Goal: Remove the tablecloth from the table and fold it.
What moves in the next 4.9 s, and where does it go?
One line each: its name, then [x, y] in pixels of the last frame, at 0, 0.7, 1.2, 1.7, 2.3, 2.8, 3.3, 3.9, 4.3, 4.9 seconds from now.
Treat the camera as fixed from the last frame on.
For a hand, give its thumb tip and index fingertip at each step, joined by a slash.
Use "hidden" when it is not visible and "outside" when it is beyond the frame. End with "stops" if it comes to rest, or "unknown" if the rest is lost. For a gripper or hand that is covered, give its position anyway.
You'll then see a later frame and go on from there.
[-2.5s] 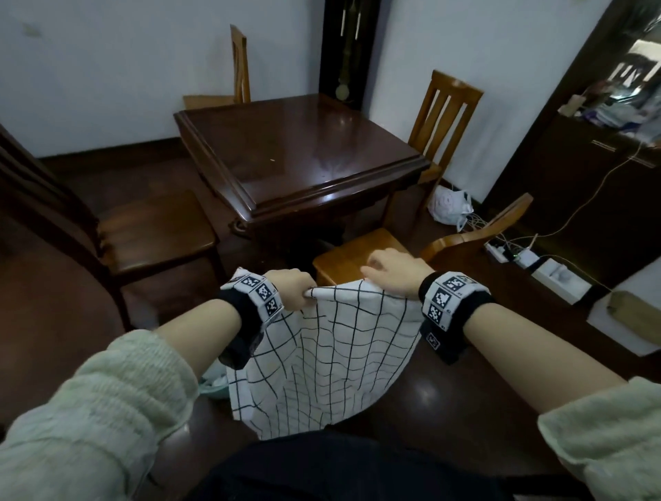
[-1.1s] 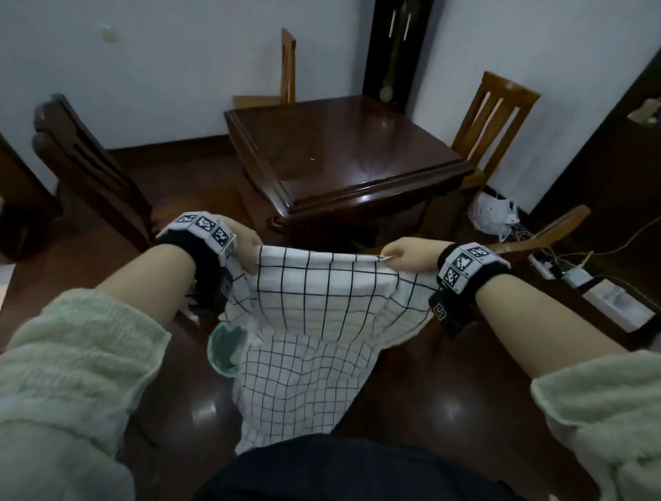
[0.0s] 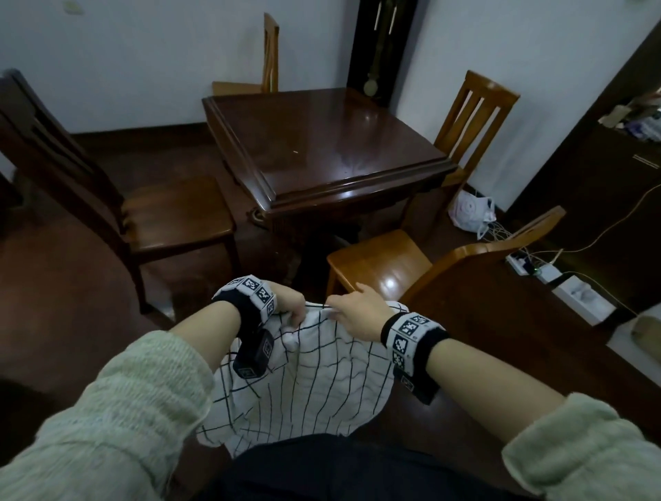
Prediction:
white tablecloth with black grid: [310, 372] [314, 382] [292, 380] [299, 404] [300, 386] [294, 363] [282, 376] [301, 374] [317, 376] [285, 401]
left hand: [293, 330]/[297, 331] [311, 341]/[293, 342] [305, 339]/[307, 287] [271, 359]/[267, 354] [276, 343]/[298, 297] [278, 350]/[314, 294] [263, 341]/[264, 339] [271, 341]/[290, 287] [289, 340]/[303, 323] [287, 337]/[291, 302]
right hand: [331, 313]/[331, 314] [320, 307]/[327, 296] [330, 303]/[328, 308] [299, 359]/[302, 328] [321, 328]/[319, 329] [323, 307]/[315, 307] [299, 373]/[298, 319] [341, 328]/[339, 329] [326, 332]/[329, 336] [313, 354]/[314, 338]

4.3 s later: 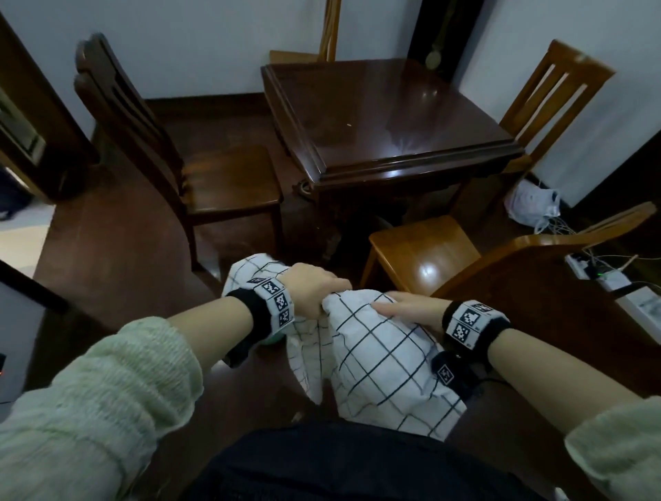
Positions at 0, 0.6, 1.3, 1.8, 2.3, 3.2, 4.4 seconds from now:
white tablecloth with black grid: [356, 346] [323, 364] [334, 363] [309, 360] [331, 277] [332, 217] [350, 285]
left hand: [332, 308]/[347, 294] [330, 305]/[336, 273] [307, 335]/[303, 325] [322, 276]/[319, 253] [333, 253]/[299, 229] [356, 241]/[321, 217] [346, 292]/[343, 275]
right hand: [369, 305]/[370, 310] [354, 325]/[355, 310] [334, 341]/[338, 289] [355, 325]/[368, 289] [370, 277]/[374, 263] [359, 263]/[350, 248] [367, 254]/[391, 244]

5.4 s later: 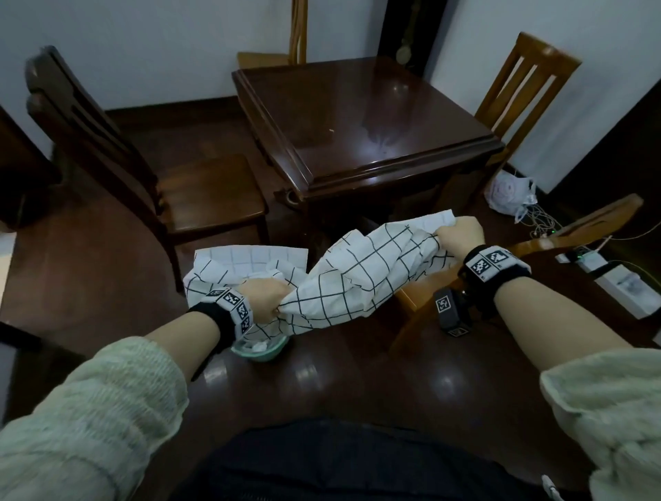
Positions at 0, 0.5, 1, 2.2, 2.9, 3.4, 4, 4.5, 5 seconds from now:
white tablecloth with black grid: [325, 284] [307, 310] [302, 314] [360, 269] [276, 359] outside outside outside outside
left hand: [280, 307]/[289, 308] [291, 332]/[292, 314] [295, 304]/[305, 283] [345, 253]/[301, 251] [294, 373]/[275, 383] outside outside outside outside
right hand: [440, 232]/[439, 237] [396, 279]/[374, 234] [361, 319]/[357, 255] [372, 264]/[377, 245] [295, 363]/[289, 335] outside outside outside outside

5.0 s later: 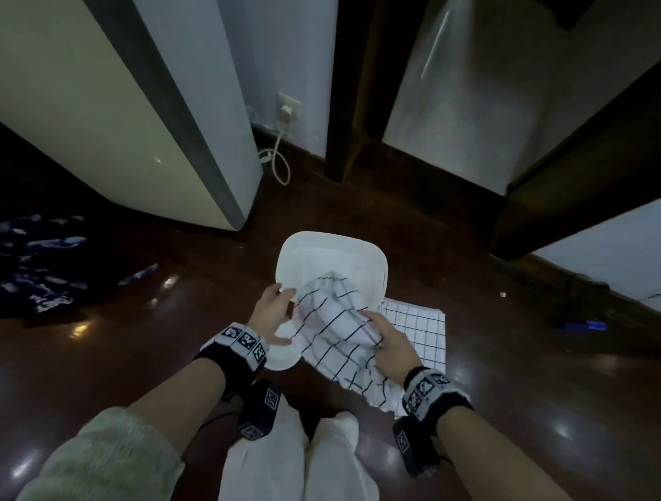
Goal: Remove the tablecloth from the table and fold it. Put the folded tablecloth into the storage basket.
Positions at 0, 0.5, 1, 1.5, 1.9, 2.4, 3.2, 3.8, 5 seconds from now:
white tablecloth with black grid: [339, 333] [327, 278] [319, 272] [320, 276] [328, 274] [328, 274] [328, 274] [328, 274] hidden
white tablecloth with black grid: [417, 333] [417, 333] [417, 333] [417, 333] [417, 333] [417, 333] [406, 349] [437, 338] outside
left hand: [296, 288]/[285, 284] [307, 263]/[300, 259] [292, 268]/[295, 267] [298, 278]/[294, 280] [329, 277]/[332, 278] [404, 349]/[402, 352] [393, 367]/[396, 357] [424, 347]/[429, 343] unknown
right hand: [380, 348]/[359, 311] [354, 301]/[340, 276] [341, 291]/[330, 270] [336, 300]/[332, 275] [358, 287]/[358, 269] [440, 376]/[445, 370] [418, 387]/[413, 389] [474, 367]/[472, 363] unknown

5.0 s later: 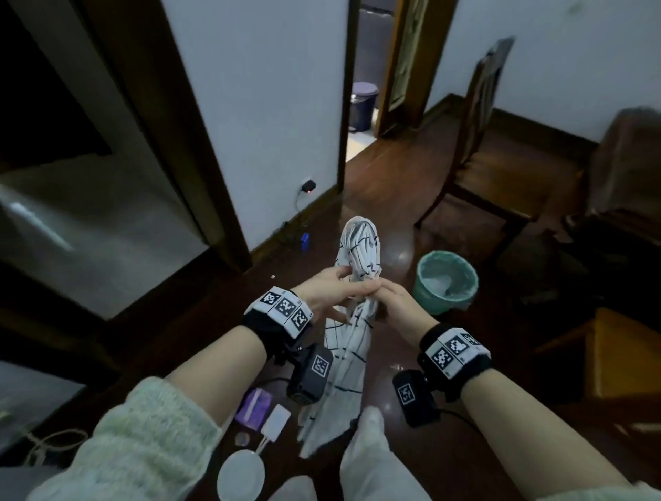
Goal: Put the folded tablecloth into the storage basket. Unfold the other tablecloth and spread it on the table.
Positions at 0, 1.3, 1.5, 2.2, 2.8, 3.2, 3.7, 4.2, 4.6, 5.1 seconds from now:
white tablecloth with black grid: [346, 331] [537, 228] [533, 209] [578, 193] [599, 192] [592, 193] [621, 203] [606, 198] [589, 199] [596, 195]
left hand: [380, 284]/[373, 277] [541, 167]/[540, 172] [544, 173]/[537, 173] [529, 147]/[527, 150] [529, 156]/[522, 154] [517, 162]/[516, 166] [553, 182]/[550, 174] [587, 191]/[582, 190] [593, 189]/[592, 192] [618, 172]/[622, 176]
right hand: [360, 283]/[349, 280] [626, 226]/[610, 227] [625, 206]/[611, 207] outside/[653, 192] outside outside outside outside outside [600, 169]/[603, 172]

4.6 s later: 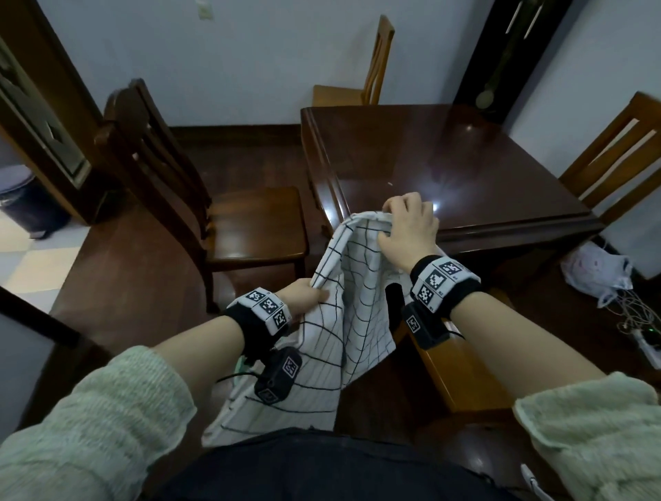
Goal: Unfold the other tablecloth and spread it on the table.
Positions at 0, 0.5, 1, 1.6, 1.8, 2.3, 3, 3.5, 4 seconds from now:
white tablecloth with black grid: [333, 315] [336, 316] [339, 318] [346, 330] [349, 324] [361, 316] [359, 314] [348, 313] [340, 326]
left hand: [328, 297]/[330, 298] [337, 275]/[343, 278] [344, 279]/[345, 276] [323, 284]/[339, 276] [325, 272]/[339, 264] [372, 270]/[367, 255] [346, 269]/[357, 256] [336, 262]/[338, 255] [355, 298]/[336, 245]
right hand: [385, 229]/[386, 211] [317, 296]/[323, 274] [341, 269]/[346, 285] [344, 266]/[350, 279] [354, 258]/[363, 265] [364, 230]/[347, 248] [354, 256]/[346, 254] [336, 283]/[335, 270] [349, 275]/[337, 266]

